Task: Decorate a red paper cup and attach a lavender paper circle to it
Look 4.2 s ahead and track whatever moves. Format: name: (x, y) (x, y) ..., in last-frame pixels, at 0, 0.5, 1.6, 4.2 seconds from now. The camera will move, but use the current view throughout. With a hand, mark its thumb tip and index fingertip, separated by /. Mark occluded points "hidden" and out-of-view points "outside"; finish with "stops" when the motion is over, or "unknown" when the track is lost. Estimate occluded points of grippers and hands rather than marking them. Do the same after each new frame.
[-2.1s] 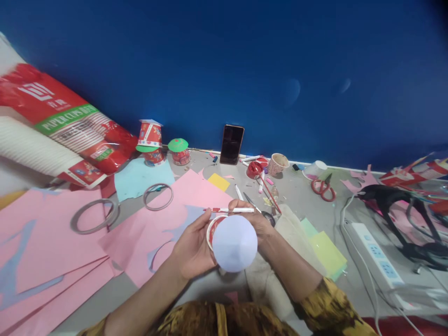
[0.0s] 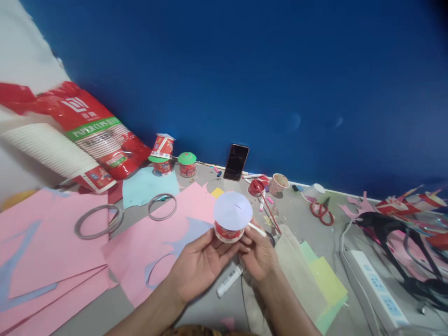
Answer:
red paper cup with lavender paper top: (232, 217) (234, 220) (219, 225) (218, 226)
white marker with red tip: (257, 230) (257, 230) (270, 250) (261, 249)
left hand: (215, 229)/(224, 220) (222, 244)/(227, 223) (212, 240)/(214, 224) (210, 246)/(212, 225)
right hand: (244, 226)/(246, 224) (243, 228)/(250, 234) (266, 251)/(266, 249) (266, 246)/(262, 249)

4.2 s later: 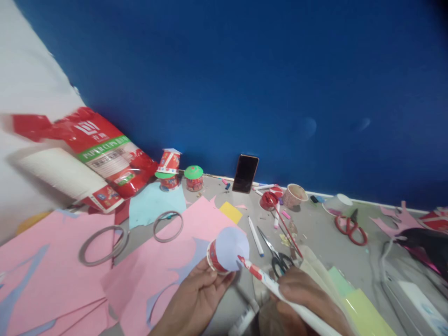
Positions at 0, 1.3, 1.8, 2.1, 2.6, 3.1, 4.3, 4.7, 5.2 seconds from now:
red paper cup with lavender paper top: (228, 250) (227, 250) (229, 251) (226, 251) (195, 250) (182, 258) (173, 257) (215, 246) (222, 246)
white marker with red tip: (283, 296) (302, 291) (294, 298) (302, 274) (248, 255) (245, 247) (242, 261) (245, 261) (245, 261)
white marker with blue end: (255, 235) (255, 235) (255, 235) (255, 235) (255, 235) (255, 235) (255, 235) (262, 233) (295, 257)
left hand: (220, 275)/(222, 248) (218, 267)/(215, 237) (221, 275)/(222, 243) (219, 276)/(217, 240) (197, 272)/(193, 235) (186, 265)/(179, 235) (184, 262)/(176, 228) (208, 268)/(207, 232) (213, 267)/(215, 236)
right hand: (290, 292)/(285, 295) (293, 292)/(290, 291) (285, 297)/(282, 294) (287, 272)/(282, 267) (255, 253)/(247, 252) (249, 251)/(243, 245) (251, 248)/(250, 248) (263, 246)/(258, 233) (304, 265)/(294, 254)

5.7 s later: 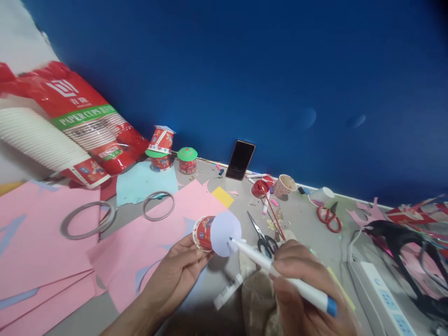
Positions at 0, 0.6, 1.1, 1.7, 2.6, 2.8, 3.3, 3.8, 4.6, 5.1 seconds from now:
white marker with blue end: (279, 274) (279, 268) (277, 272) (277, 272) (278, 270) (278, 271) (280, 272) (283, 271) (283, 270) (263, 230)
right hand: (275, 274)/(269, 270) (274, 267)/(272, 266) (275, 270)/(270, 269) (272, 269)/(268, 268) (273, 267)/(268, 268) (272, 267)/(269, 268) (276, 266)/(271, 268) (279, 266)/(275, 267) (278, 266)/(275, 267) (267, 237)/(262, 237)

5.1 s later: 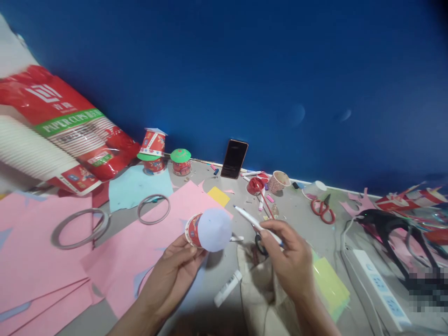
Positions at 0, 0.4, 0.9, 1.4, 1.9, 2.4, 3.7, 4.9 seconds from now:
red paper cup with lavender paper top: (209, 231) (196, 224) (192, 235) (198, 230) (203, 233) (203, 235) (205, 239) (205, 239)
white marker with red tip: (232, 238) (232, 238) (230, 226) (255, 236) hidden (223, 279) hidden hidden
white marker with blue end: (258, 226) (234, 220) (235, 223) (236, 227) stops
left hand: (202, 244)/(200, 228) (192, 240)/(193, 225) (189, 241)/(190, 221) (197, 250)/(198, 239) (202, 255)/(202, 247) (205, 255)/(205, 245) (205, 258)/(206, 249) (206, 260)/(207, 251)
right hand: (262, 232)/(258, 233) (245, 223)/(239, 221) (236, 229)/(236, 229) (266, 233)/(261, 224) (260, 274)/(256, 272) (248, 273)/(241, 270) (241, 274)/(235, 271) (245, 271)/(239, 271)

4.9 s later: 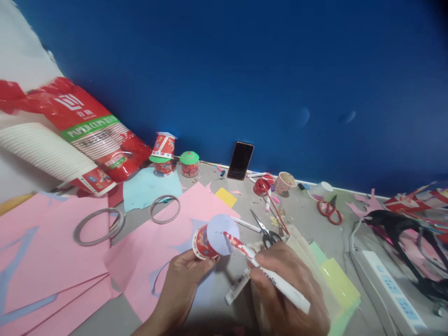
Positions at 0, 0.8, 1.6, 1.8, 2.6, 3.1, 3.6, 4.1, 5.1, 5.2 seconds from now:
white marker with red tip: (265, 271) (268, 268) (268, 268) (271, 267) (268, 266) (269, 266) (271, 266) (275, 269) stops
right hand: (260, 264)/(255, 263) (261, 261)/(256, 262) (261, 260)/(256, 262) (265, 260)/(260, 262) (261, 259)/(258, 260) (263, 259)/(259, 257) (264, 258)/(260, 259) (267, 261)/(261, 262) (273, 261)/(266, 265) (272, 260)/(264, 264)

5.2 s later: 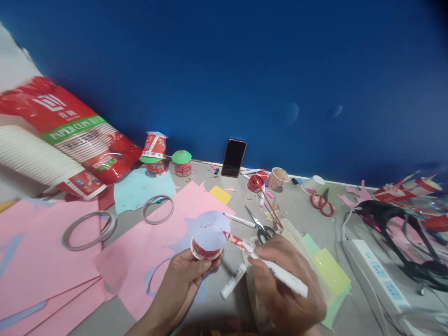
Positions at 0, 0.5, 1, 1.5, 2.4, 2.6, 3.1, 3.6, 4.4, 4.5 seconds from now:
white marker with red tip: (263, 261) (267, 258) (274, 256) (257, 269) (256, 269) (257, 267) (258, 269) (256, 271) (253, 268) (258, 270)
right hand: (261, 252)/(253, 257) (265, 249)/(257, 256) (268, 249)/(264, 252) (254, 260)/(247, 262) (253, 260)/(245, 263) (254, 259)/(245, 262) (256, 259)/(247, 262) (254, 265)/(247, 267) (251, 261)/(245, 263) (256, 263)/(249, 265)

